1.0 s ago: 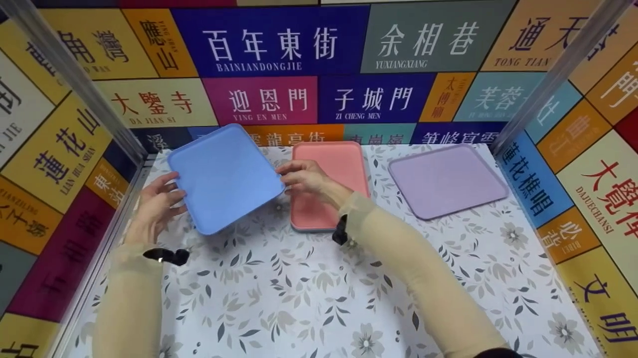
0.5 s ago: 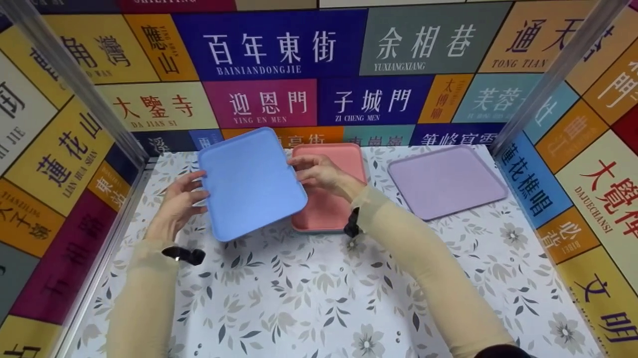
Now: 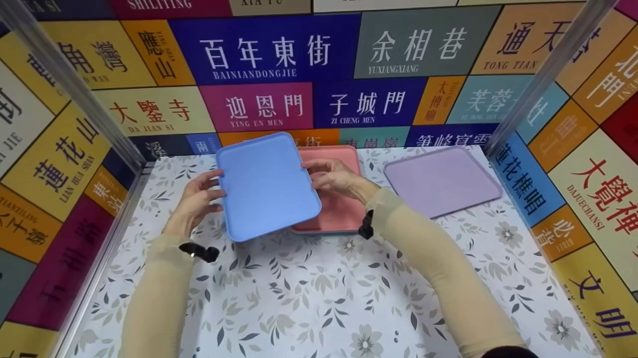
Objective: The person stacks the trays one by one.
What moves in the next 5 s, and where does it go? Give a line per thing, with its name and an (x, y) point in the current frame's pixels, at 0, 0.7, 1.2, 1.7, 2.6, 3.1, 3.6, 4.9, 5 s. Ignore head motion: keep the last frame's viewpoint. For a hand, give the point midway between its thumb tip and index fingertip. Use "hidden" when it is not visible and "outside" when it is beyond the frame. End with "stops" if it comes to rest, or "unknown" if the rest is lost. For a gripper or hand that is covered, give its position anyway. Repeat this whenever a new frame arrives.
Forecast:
blue tray: (267, 186) (300, 182) (320, 183) (330, 187) stops
left hand: (232, 177) (266, 170) (287, 168) (299, 174) (296, 176) (321, 167) (365, 175) (400, 193) (399, 193)
right hand: (314, 172) (344, 174) (364, 179) (373, 186) (370, 188) (386, 179) (423, 173) (502, 179) (502, 179)

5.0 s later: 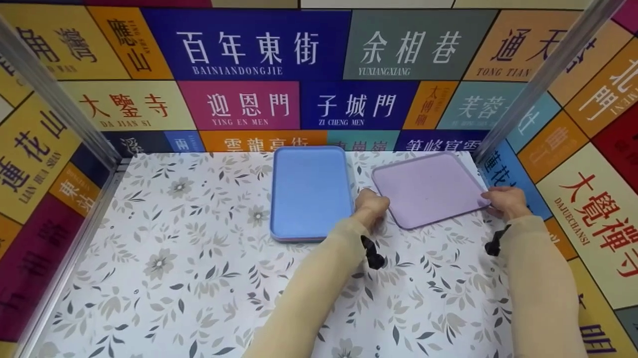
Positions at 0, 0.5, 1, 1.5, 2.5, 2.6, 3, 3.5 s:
lavender tray: (431, 190) (430, 190) (429, 189) (430, 186) (409, 174) (407, 173) (396, 173) (392, 173)
left hand: (387, 199) (389, 197) (390, 197) (391, 193) (368, 185) (366, 185) (356, 183) (350, 182)
right hand: (490, 189) (493, 192) (490, 193) (490, 192) (468, 176) (463, 177) (426, 188) (419, 188)

